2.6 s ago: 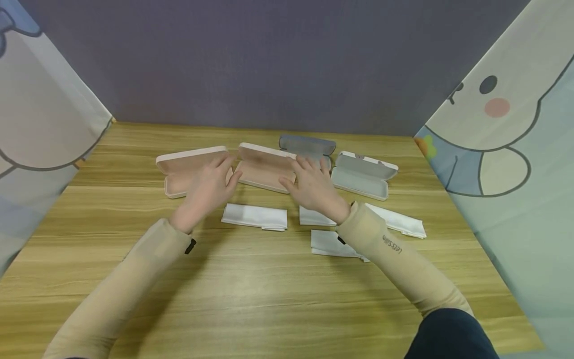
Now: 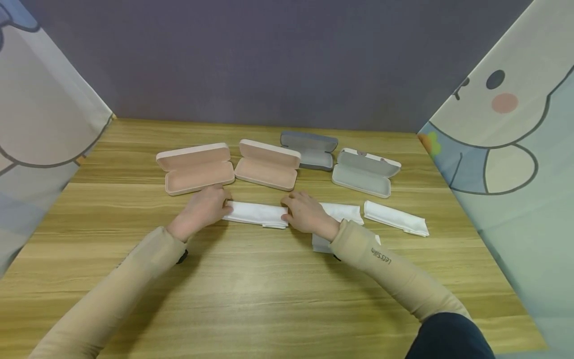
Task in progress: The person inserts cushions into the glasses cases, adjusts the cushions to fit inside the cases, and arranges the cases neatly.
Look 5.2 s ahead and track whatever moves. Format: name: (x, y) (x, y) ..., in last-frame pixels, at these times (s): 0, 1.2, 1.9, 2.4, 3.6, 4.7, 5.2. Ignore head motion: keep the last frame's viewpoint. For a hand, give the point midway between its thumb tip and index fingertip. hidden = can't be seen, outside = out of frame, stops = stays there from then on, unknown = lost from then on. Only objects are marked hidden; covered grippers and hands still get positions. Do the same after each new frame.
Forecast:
folded white cloth cushion: (256, 214) (256, 215) (253, 214) (244, 206) (210, 179) (197, 178) (197, 179)
left hand: (226, 209) (224, 212) (220, 210) (209, 203) (171, 179) (157, 177) (150, 182)
right hand: (279, 211) (281, 215) (281, 213) (274, 205) (239, 166) (223, 161) (223, 162)

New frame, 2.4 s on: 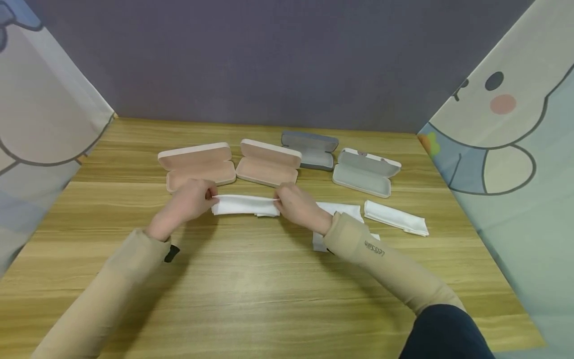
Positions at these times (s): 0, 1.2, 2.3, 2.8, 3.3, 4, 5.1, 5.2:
folded white cloth cushion: (246, 205) (212, 178) (199, 177) stops
left hand: (211, 202) (173, 178) (159, 175) (152, 180) (154, 182) stops
right hand: (276, 204) (241, 165) (225, 160) (224, 162) (224, 165) (222, 167) (227, 164) (227, 164)

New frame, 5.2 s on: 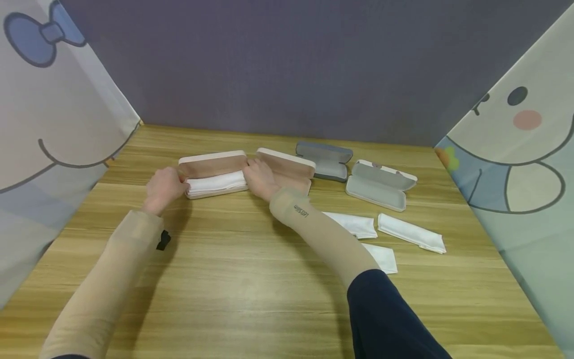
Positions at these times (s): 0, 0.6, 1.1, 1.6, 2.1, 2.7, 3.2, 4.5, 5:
left hand: (175, 189) (178, 182) (170, 167) (172, 164) (175, 164) (174, 165) stops
right hand: (243, 170) (240, 169) (241, 151) (240, 150) (236, 153) (236, 157) (233, 159) (230, 155) (236, 161)

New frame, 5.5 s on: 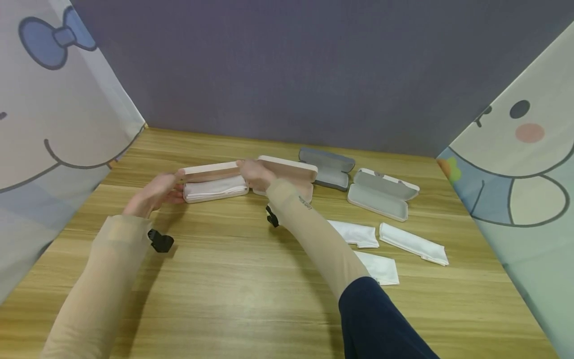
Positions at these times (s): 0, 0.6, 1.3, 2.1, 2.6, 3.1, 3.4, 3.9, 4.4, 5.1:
right hand: (228, 164) (236, 161) (235, 165) (236, 163) (236, 164) (235, 171) stops

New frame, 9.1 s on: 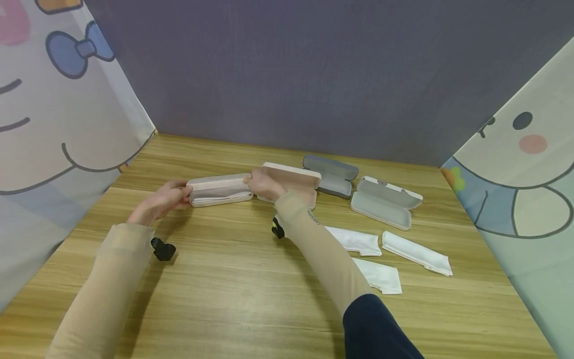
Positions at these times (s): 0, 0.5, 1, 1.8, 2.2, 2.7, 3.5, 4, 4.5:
left hand: (183, 184) (184, 186) (186, 193) (184, 195) (185, 194) (186, 192) (186, 172) (204, 162) (227, 153)

